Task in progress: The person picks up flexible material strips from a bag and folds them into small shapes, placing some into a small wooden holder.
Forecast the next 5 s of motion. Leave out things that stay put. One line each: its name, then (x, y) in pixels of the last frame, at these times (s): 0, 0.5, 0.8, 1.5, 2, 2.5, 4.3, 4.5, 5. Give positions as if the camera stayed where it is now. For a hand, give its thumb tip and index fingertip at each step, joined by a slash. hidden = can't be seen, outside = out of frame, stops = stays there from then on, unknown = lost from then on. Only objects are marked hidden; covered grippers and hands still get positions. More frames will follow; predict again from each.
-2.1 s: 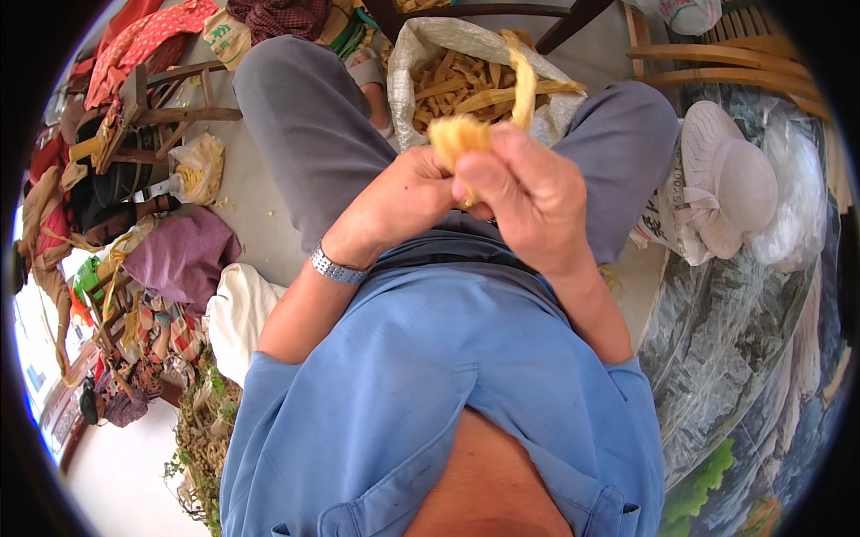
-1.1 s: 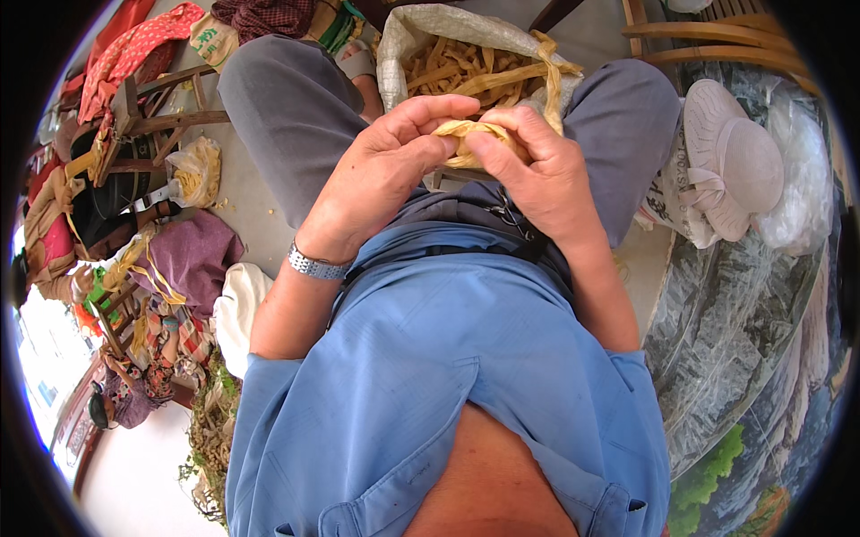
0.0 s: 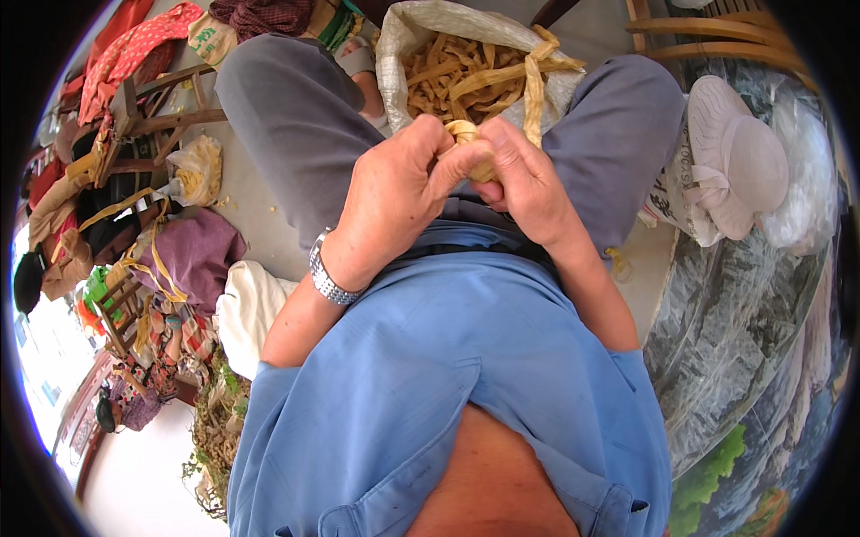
long yellow tofu-skin strip: (468, 137) (455, 147) (483, 184) (443, 317) outside outside (468, 146) (462, 160) (468, 174)
left hand: (479, 151)/(442, 161) (430, 147)/(403, 155) (462, 202)/(467, 155) (401, 334)/(375, 314) (387, 1)/outside outside (465, 193)/(478, 183) (447, 190)/(460, 174) (451, 167)/(468, 152)
right hand: (493, 129)/(470, 157) (500, 142)/(492, 144) (450, 188)/(466, 176) (482, 335)/(524, 311) (474, 18)/(488, 8) outside (455, 171)/(461, 160) (467, 145)/(480, 160) (477, 154)/(464, 176)

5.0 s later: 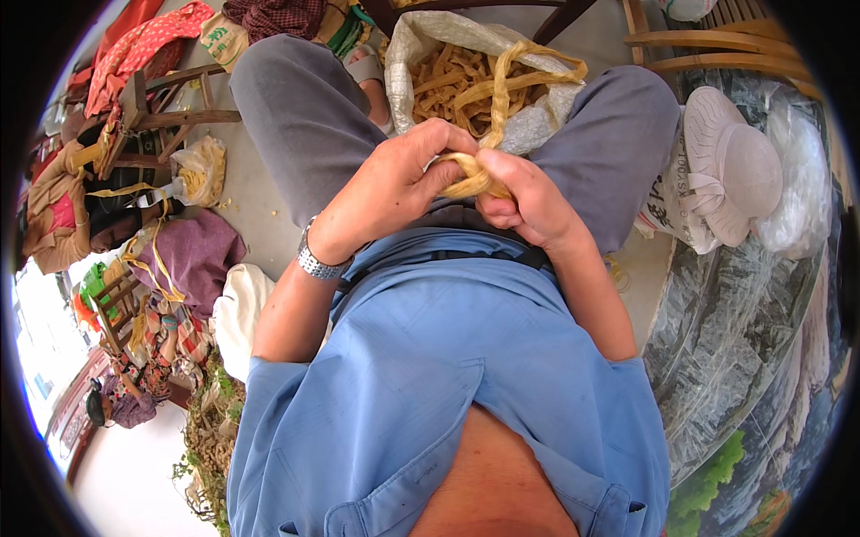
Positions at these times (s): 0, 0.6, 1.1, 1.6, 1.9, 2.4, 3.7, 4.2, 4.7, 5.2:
long yellow tofu-skin strip: (473, 176) (485, 147) (464, 158) (470, 174) (473, 178) (521, 145) (442, 9) outside (466, 3) (477, 113)
left hand: (457, 168)/(473, 153) (459, 143)/(450, 136) (449, 140)/(451, 152) (462, 166)/(448, 183) (424, 152)/(410, 193) (453, 211)/(461, 186) (405, 10)/(406, 4) outside outside (481, 128)/(504, 158)
right hand: (482, 156)/(469, 178) (508, 136)/(489, 148) (476, 155)/(476, 162) (484, 181)/(485, 201) (503, 194)/(515, 205) (459, 209)/(480, 203) (470, 30)/(495, 22) outside (479, 11)/outside (452, 214)/(430, 195)

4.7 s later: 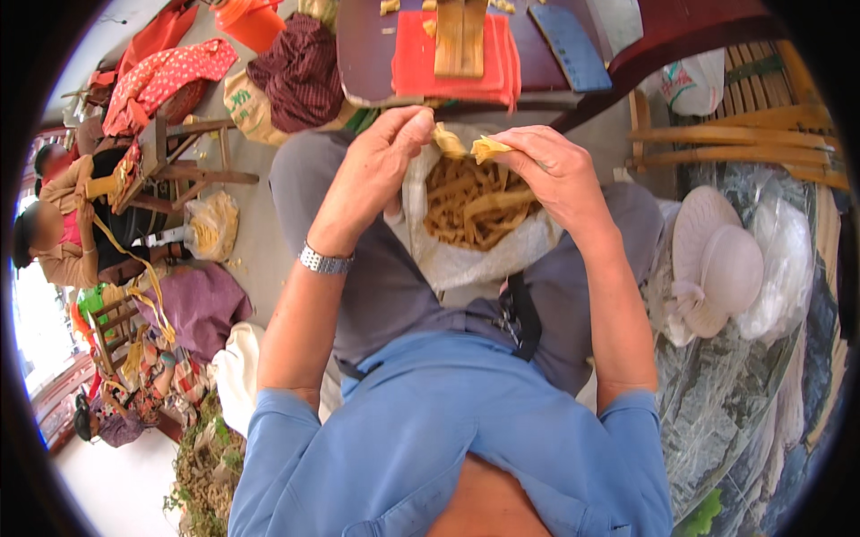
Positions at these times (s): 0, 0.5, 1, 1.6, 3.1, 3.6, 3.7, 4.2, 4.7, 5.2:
long yellow tofu-skin strip: (490, 148) (490, 270) (503, 297) (501, 334) (425, 343) (424, 344) (427, 344) (466, 315) (531, 263) (501, 284)
left hand: (427, 119)/(436, 126) (491, 278)/(508, 302) (506, 296)/(508, 311) (477, 335)/(461, 329) (379, 396)/(369, 388) (376, 417)/(373, 406) (373, 425)/(374, 411) (457, 296)/(455, 281) (497, 247)/(514, 264) (506, 237)/(505, 273)
right hand: (502, 159)/(498, 139) (462, 355)/(447, 348) (466, 379)/(464, 365) (545, 339)/(530, 317) (428, 356)/(430, 344) (427, 356)/(427, 343) (429, 356)/(429, 343) (466, 333)/(466, 315) (521, 279)/(525, 258) (502, 295)/(501, 284)

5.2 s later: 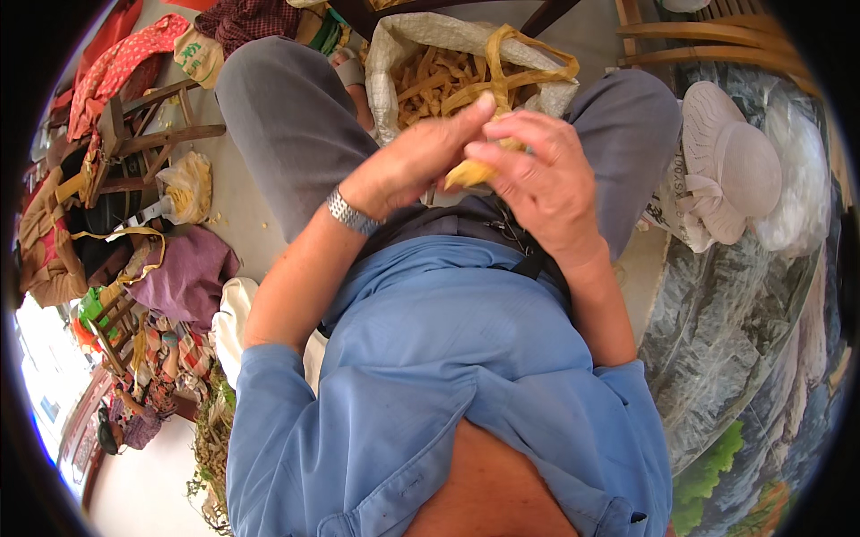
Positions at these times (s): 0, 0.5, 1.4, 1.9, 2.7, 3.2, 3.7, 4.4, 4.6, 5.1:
long yellow tofu-skin strip: (484, 158) (441, 120) (440, 109) (465, 121) (477, 169) (470, 192) (475, 163) (464, 166) (458, 163) (469, 167)
left hand: (484, 106)/(489, 152) (455, 126)/(479, 127) (443, 138)/(470, 140) (467, 150)/(486, 156) (466, 201)/(472, 198) (442, 191)/(466, 158) (455, 172)/(464, 156) (449, 158)/(459, 145) (433, 157)/(445, 137) (447, 166)/(440, 164)
right hand: (487, 169)/(481, 150) (442, 203)/(427, 170) (427, 212)/(414, 141) (449, 206)/(436, 185) (471, 156)/(486, 156) (474, 169)/(454, 186) (457, 171)/(475, 164) (478, 166)/(468, 162) (456, 177)/(465, 163) (491, 170)/(470, 165)

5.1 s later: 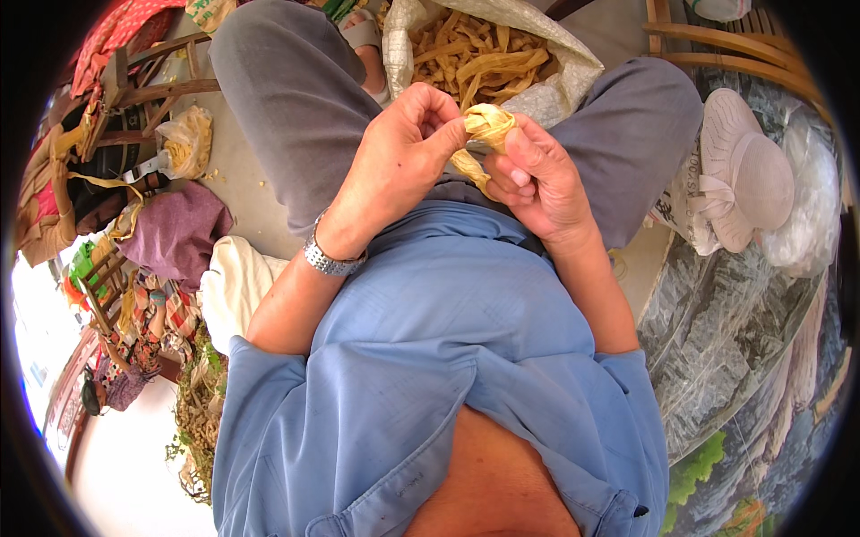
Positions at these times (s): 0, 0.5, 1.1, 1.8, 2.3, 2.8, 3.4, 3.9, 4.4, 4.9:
long yellow tofu-skin strip: (488, 128) (471, 129) (446, 128) (450, 130) (466, 133) (515, 132) (476, 119) outside outside outside
left hand: (465, 124)/(457, 123) (448, 105)/(455, 117) (421, 92)/(420, 137) (433, 138)/(440, 95) (474, 180)/(478, 165) (472, 166)/(467, 194) (465, 110)/(460, 122) outside outside outside
right hand: (512, 132)/(490, 125) (472, 141)/(474, 131) (462, 154)/(471, 152) (465, 150)/(479, 147) (478, 172)/(505, 171) (481, 187)/(505, 180) (482, 137)/(509, 134) outside outside outside

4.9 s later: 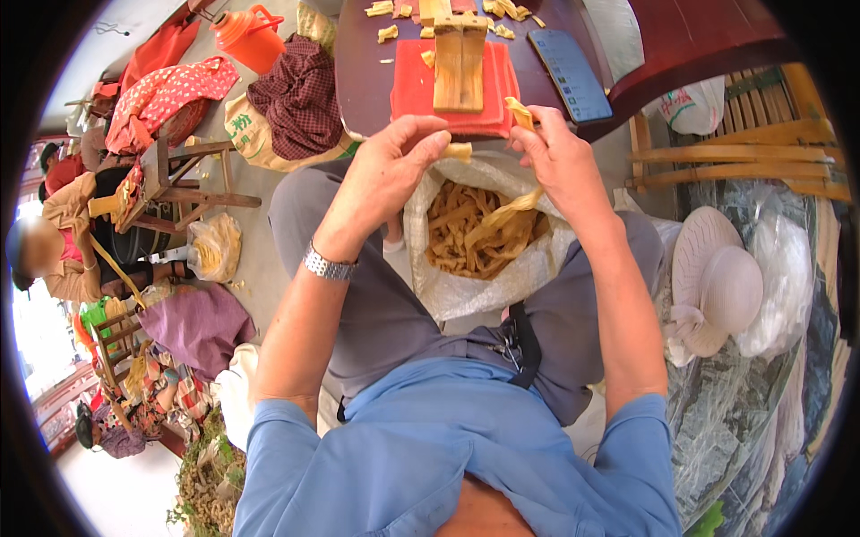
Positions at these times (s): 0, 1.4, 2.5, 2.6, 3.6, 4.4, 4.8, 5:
long yellow tofu-skin strip: (521, 118) (477, 298) (465, 311) (461, 310) (461, 296) (495, 313) (472, 295) (464, 296)
left hand: (444, 135)/(444, 129) (485, 316)/(476, 311) (417, 343)/(419, 379) (408, 348)/(413, 381) (283, 377)/(310, 381) (498, 348)/(514, 343) (478, 323)/(496, 298) (472, 310)/(489, 288)
right hand: (522, 130)/(525, 119) (463, 382)/(453, 377) (536, 255)/(529, 251) (533, 253)/(525, 249) (714, 125)/(722, 116) (530, 261)/(524, 246) (522, 280)/(509, 257) (496, 360)/(478, 342)

